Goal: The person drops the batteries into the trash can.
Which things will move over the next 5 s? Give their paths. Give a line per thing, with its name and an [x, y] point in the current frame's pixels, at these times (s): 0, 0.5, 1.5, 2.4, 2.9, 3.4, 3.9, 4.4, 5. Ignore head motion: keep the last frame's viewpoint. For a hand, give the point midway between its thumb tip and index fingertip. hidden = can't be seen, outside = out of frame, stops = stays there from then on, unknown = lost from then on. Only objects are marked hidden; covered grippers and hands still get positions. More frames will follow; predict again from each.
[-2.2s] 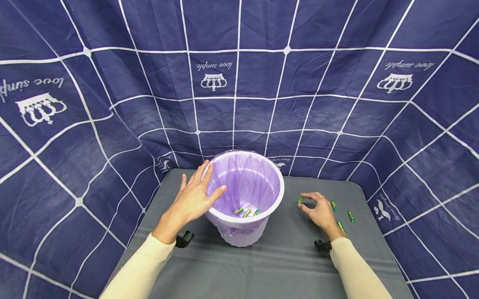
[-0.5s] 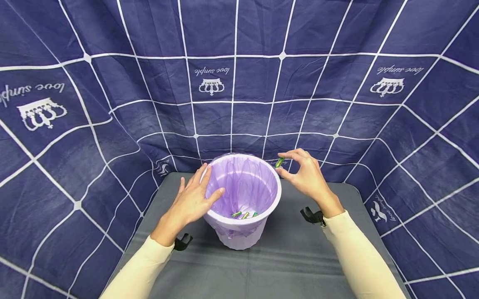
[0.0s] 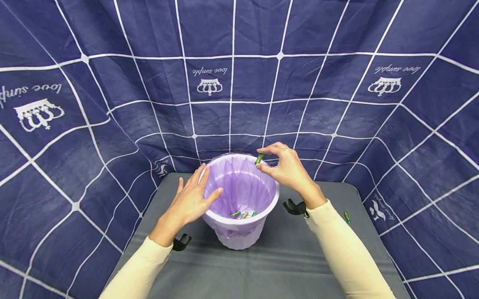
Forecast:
green and gold battery: [259, 158] [247, 161] [241, 210] stops
right hand: [255, 160] [242, 162] [250, 161] [270, 165] [283, 171] [294, 183] [300, 198] [303, 213] [303, 224]

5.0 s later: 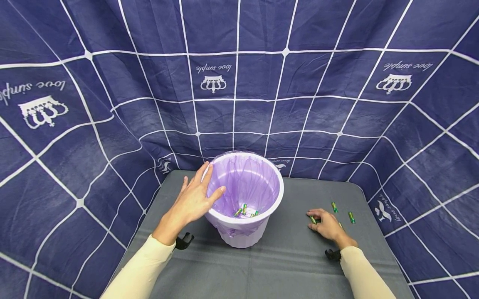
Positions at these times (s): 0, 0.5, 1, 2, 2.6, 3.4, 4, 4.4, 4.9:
green and gold battery: [313, 219] [310, 220] [309, 220] [301, 199] [295, 179] [279, 161] [256, 154] [249, 154] hidden
right hand: [307, 223] [307, 224] [306, 224] [299, 201] [293, 182] [275, 163] [251, 156] [243, 155] [247, 156]

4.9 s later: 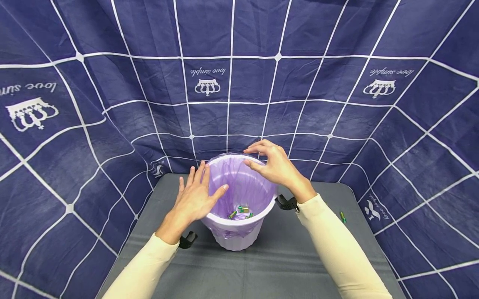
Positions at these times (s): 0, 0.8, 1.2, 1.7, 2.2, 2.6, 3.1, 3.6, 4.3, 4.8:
green and gold battery: [333, 227] [333, 227] [333, 227] [333, 227] [333, 227] [333, 227] [333, 227] [329, 227] [329, 227] [329, 216]
right hand: [242, 158] [264, 161] [283, 167] [307, 182] [328, 204] [336, 222] [332, 231] [329, 232] [329, 233] [329, 222]

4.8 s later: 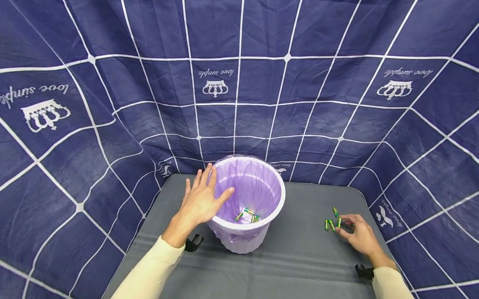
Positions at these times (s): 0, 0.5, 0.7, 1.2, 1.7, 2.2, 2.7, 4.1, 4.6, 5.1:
green and gold battery: [338, 222] [334, 210] [332, 207] [321, 198] [309, 190] [294, 179] [283, 166] [246, 155] [245, 162] hidden
right hand: [338, 227] [334, 214] [330, 211] [320, 201] [307, 192] [292, 181] [280, 169] [242, 157] [241, 159] [249, 161]

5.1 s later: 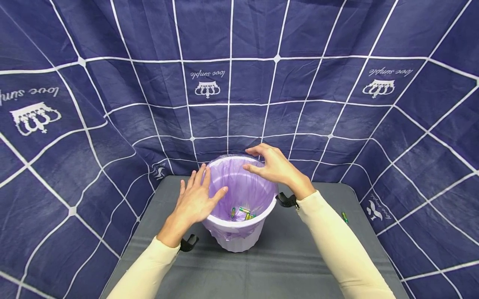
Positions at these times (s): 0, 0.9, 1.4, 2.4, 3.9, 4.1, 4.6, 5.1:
green and gold battery: [345, 218] hidden hidden hidden [344, 221] [344, 223] [341, 221] [334, 212]
right hand: [243, 160] [271, 163] [290, 169] [318, 199] [342, 225] [343, 226] [340, 224] [332, 215]

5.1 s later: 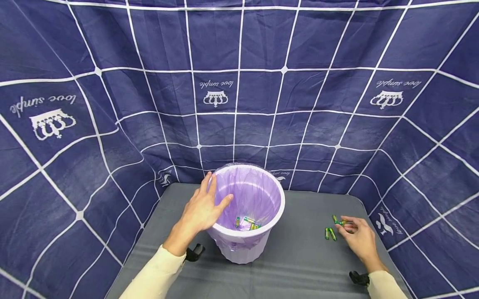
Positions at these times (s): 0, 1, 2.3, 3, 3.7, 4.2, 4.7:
green and gold battery: [342, 223] [304, 186] [255, 160] [242, 182] hidden hidden hidden
right hand: [340, 226] [300, 189] [247, 164] [236, 165] [260, 167] [280, 174] [302, 184]

